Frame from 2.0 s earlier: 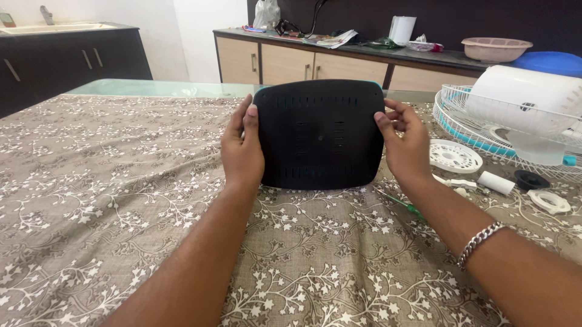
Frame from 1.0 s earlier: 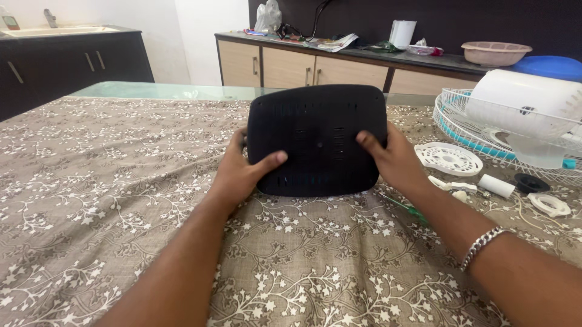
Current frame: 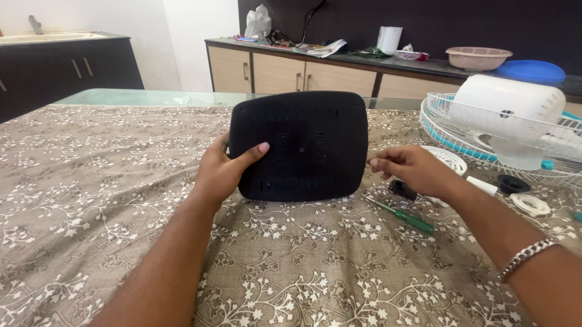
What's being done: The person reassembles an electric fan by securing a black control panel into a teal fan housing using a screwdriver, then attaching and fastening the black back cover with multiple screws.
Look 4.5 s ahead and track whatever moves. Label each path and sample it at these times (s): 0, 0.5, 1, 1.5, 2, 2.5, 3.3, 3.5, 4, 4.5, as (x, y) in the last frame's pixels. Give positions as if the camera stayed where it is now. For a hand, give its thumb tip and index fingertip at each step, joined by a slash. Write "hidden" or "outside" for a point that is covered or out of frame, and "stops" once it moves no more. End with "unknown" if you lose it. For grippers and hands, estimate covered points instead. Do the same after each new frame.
teal fan base with black back cover: (299, 146) (297, 154) (298, 153) (301, 156) (307, 155) stops
green screwdriver: (403, 216) (403, 216) (403, 216) (403, 216) (403, 216) (403, 216) (400, 214) (402, 189) (427, 87) (393, 106)
small silver screw: hidden hidden hidden (376, 124) (358, 112) (353, 111) (357, 109) stops
left hand: (264, 148)/(246, 135) (263, 157)/(248, 136) (305, 99)/(276, 57) (353, 124)/(348, 94) (352, 125)/(353, 100) (354, 128)/(358, 97) (355, 118)/(359, 108) (360, 124)/(363, 100) (357, 120)/(362, 96) (361, 119)/(356, 103)
right hand: (376, 164)/(372, 164) (406, 205)/(404, 200) (405, 203)/(406, 202) (381, 127)/(381, 127) (363, 113)/(362, 114) (356, 112)/(362, 115) (401, 227)/(412, 218) (405, 199)/(407, 202) (425, 83)/(430, 76) (381, 109)/(398, 96)

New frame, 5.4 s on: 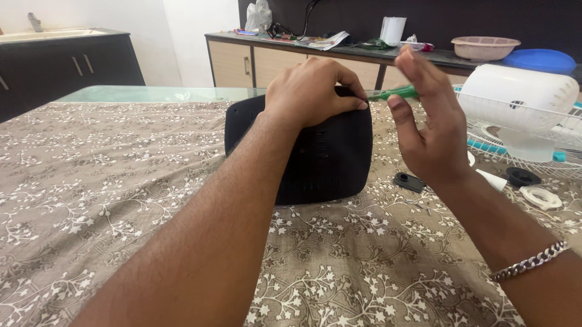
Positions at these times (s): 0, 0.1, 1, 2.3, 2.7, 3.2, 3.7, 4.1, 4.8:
green screwdriver: (397, 94) (393, 95) (392, 98) (387, 99) (383, 101) (381, 101) (382, 103) (378, 105) (381, 102)
right hand: (395, 100)/(404, 61) (386, 100)/(390, 67) (395, 112)/(402, 75) (381, 102)/(389, 68) (382, 109)/(385, 76) (379, 110)/(383, 77) (380, 105)/(385, 68) (379, 111)/(378, 80) (384, 106)/(384, 89)

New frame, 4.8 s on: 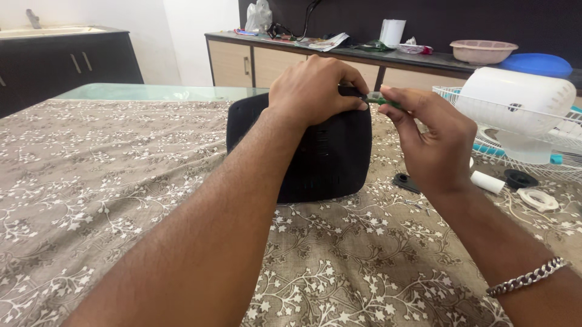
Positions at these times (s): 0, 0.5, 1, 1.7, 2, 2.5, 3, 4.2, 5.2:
teal fan base with black back cover: (306, 146) (307, 146) (307, 147) (302, 146) (302, 146) (303, 145) (304, 146) (302, 97) (285, 101)
green screwdriver: (386, 102) (405, 91) (427, 118) (412, 182) (413, 182) (425, 184) (433, 188) (371, 142) (389, 157)
small silver screw: (363, 99) (365, 99) (364, 100) (364, 100) (364, 100) (364, 100) (364, 100) (360, 68) (341, 53)
small silver screw: hidden hidden hidden hidden hidden hidden hidden (350, 131) (357, 142)
left hand: (362, 109)/(362, 91) (364, 111)/(361, 96) (361, 109)/(363, 85) (326, 50)/(321, 47) (254, 93)/(209, 86) (275, 172)/(262, 162) (275, 168)/(260, 159) (277, 121)/(283, 125) (314, 128)/(308, 120)
right hand: (387, 106)/(387, 89) (398, 94)/(411, 65) (418, 124)/(411, 134) (397, 202)/(398, 191) (399, 201)/(400, 195) (413, 210)/(415, 201) (417, 212)/(427, 207) (357, 126)/(351, 129) (366, 145)/(358, 139)

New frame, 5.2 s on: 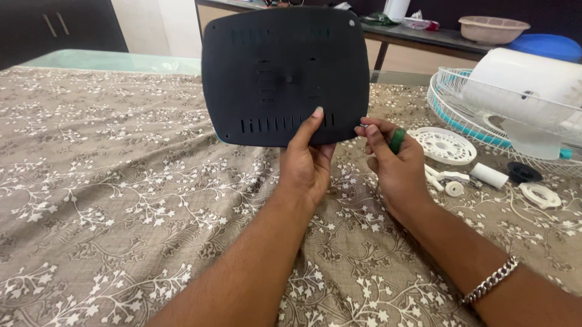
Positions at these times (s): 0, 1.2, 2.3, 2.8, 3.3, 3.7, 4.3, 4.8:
teal fan base with black back cover: (286, 78) (298, 85) (299, 85) (299, 86) (297, 85) (289, 87) stops
green screwdriver: (396, 143) (389, 143) (395, 142) (395, 145) (392, 144) (399, 142) (415, 114) (409, 119)
small silver screw: (351, 23) (358, 40) (358, 38) (359, 39) (358, 38) (347, 30) stops
left hand: (317, 110)/(310, 101) (335, 127)/(326, 119) (336, 127)/(331, 121) (336, 127)/(332, 120) (335, 127)/(329, 122) (334, 125)/(322, 119) (343, 127)/(325, 120) (344, 127)/(330, 118)
right hand: (372, 129)/(363, 123) (367, 130)/(364, 134) (361, 136)/(372, 131) (364, 137)/(365, 123) (366, 137)/(363, 129) (422, 119)/(408, 121) (416, 112)/(416, 107) (402, 119)/(407, 110)

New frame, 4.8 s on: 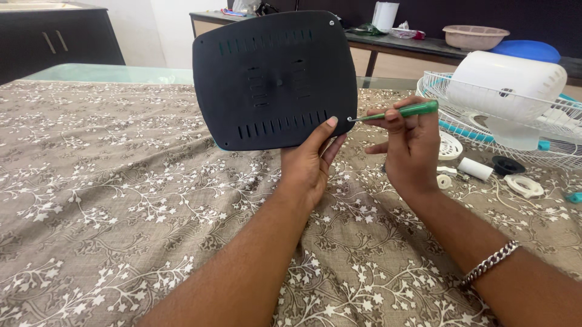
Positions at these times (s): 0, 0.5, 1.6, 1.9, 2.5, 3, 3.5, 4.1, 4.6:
green screwdriver: (398, 113) (397, 112) (385, 110) (380, 112) (379, 114) (384, 117) (381, 115) (381, 120) (386, 115)
small silver screw: (331, 23) (335, 25) (342, 30) (343, 33) (342, 33) (342, 31) (343, 33) stops
right hand: (392, 112)/(397, 103) (386, 112)/(394, 102) (379, 110)/(386, 83) (381, 119)/(384, 91) (370, 117)/(375, 99) (377, 124)/(389, 86) (379, 128)/(390, 88) (374, 127)/(381, 95) (369, 122)/(394, 103)

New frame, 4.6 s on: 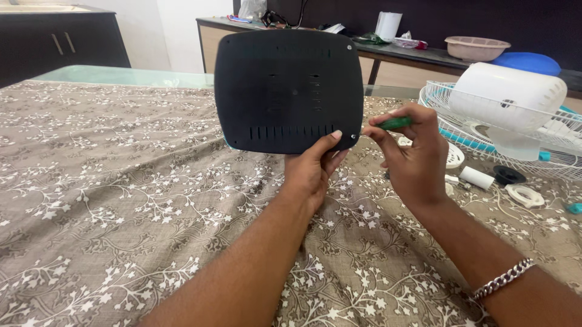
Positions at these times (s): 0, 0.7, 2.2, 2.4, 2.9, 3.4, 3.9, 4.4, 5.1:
teal fan base with black back cover: (290, 92) (290, 92) (290, 92) (292, 93) (296, 95) (307, 93) (298, 95) stops
green screwdriver: (387, 125) (389, 126) (394, 125) (396, 129) (392, 144) (367, 157) (369, 155) (362, 154) (356, 151)
small silver screw: (349, 47) (348, 46) (348, 48) (351, 50) (356, 56) (375, 64) (362, 61) stops
small silver screw: (353, 136) (353, 136) (353, 136) (352, 138) (354, 142) (354, 151) stops
left hand: (338, 136)/(325, 126) (338, 135)/(325, 126) (338, 136)/(323, 125) (339, 138)/(319, 127) (339, 143)/(320, 136) (340, 145)/(332, 137) (337, 143)/(328, 137) (338, 142)/(327, 132) (339, 144)/(321, 134)
right hand: (371, 131)/(396, 114) (379, 137)/(396, 110) (374, 131)/(374, 128) (373, 133)/(376, 130) (385, 144)/(390, 148) (372, 157)/(367, 166) (377, 154)/(379, 157) (366, 150)/(360, 162) (363, 159)/(374, 167)

